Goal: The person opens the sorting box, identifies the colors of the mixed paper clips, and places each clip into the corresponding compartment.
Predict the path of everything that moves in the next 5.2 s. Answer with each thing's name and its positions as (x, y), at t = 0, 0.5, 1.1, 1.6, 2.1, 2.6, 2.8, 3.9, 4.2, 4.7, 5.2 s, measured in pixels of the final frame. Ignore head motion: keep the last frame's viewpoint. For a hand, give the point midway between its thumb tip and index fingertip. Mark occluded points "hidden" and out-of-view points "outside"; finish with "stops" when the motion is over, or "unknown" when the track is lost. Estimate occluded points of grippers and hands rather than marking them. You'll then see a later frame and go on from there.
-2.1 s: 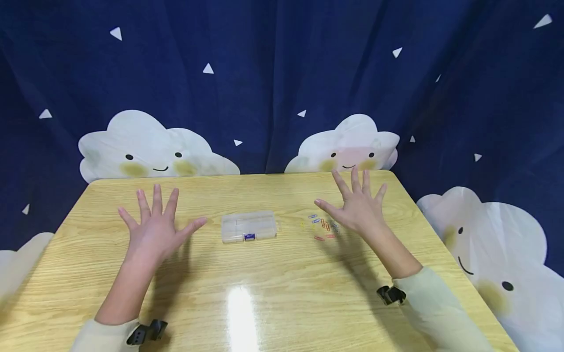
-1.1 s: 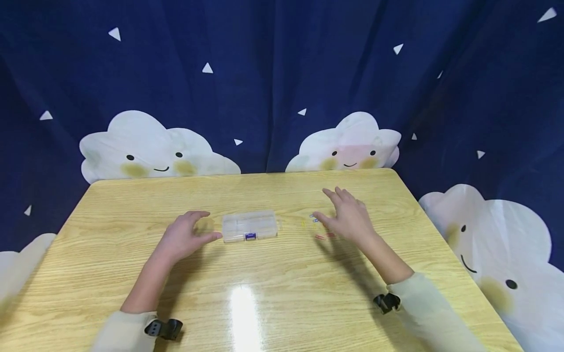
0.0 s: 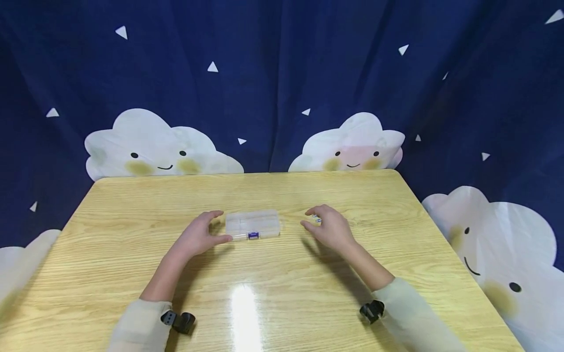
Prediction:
right hand: (306, 219) (295, 225) (286, 230) (277, 233) (267, 236) (261, 236) stops

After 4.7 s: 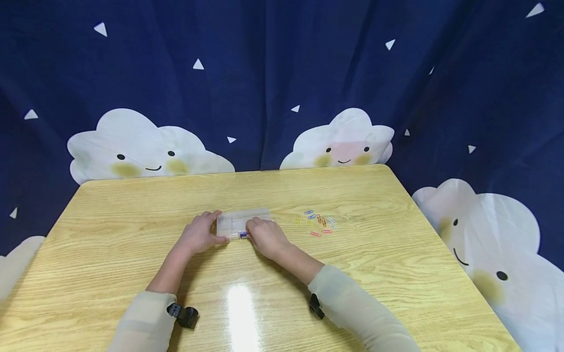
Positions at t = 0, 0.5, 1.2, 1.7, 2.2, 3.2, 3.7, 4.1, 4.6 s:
right hand: (251, 234) (252, 233) (255, 232) (254, 241) (253, 241) (271, 223) stops

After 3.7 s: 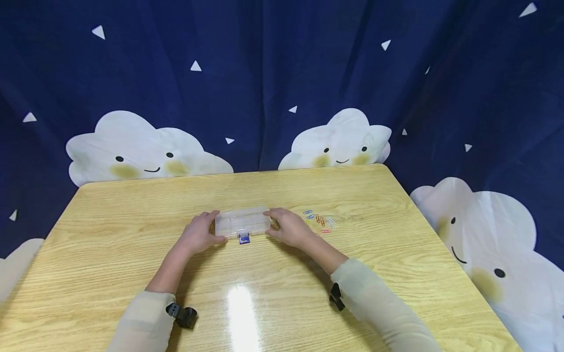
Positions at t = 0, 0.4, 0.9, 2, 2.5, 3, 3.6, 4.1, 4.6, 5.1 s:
right hand: (267, 223) (266, 223) (266, 224) (265, 220) (265, 215) (266, 206) (266, 200) (266, 196) stops

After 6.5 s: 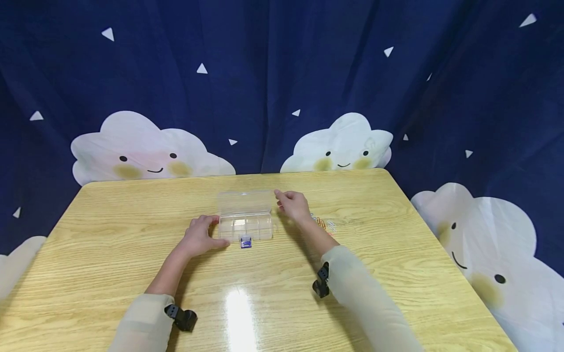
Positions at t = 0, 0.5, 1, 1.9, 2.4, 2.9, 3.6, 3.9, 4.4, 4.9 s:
right hand: (278, 195) (292, 196) (303, 197) (325, 204) (332, 215) (334, 223) (334, 223) (334, 223) (334, 224) (334, 220)

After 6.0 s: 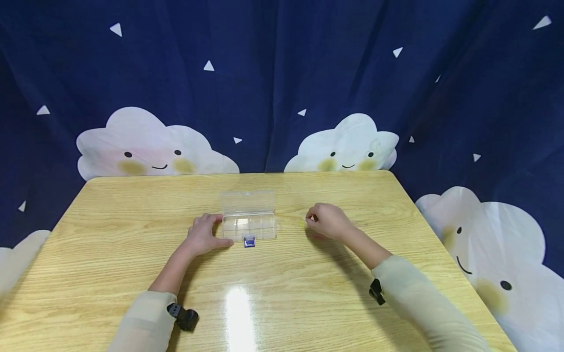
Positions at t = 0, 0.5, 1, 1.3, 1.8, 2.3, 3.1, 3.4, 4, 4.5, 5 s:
white paper clip: (307, 219) (292, 219) (278, 220) (269, 221) (248, 225) (236, 228) (230, 233) hidden hidden hidden hidden
right hand: (309, 221) (295, 220) (282, 222) (274, 223) (253, 227) (242, 230) (236, 230) (247, 226) (273, 222) (301, 222) (323, 223)

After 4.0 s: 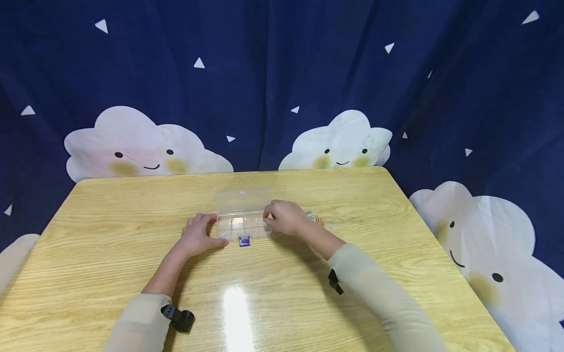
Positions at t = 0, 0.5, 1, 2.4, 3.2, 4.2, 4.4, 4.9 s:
white paper clip: (330, 226) (330, 226) (330, 226) (330, 226) (331, 225) (319, 219) (314, 219) (307, 219)
right hand: (268, 220) (296, 220) (318, 221) (335, 229) (335, 225) (323, 221) (320, 221) (312, 221)

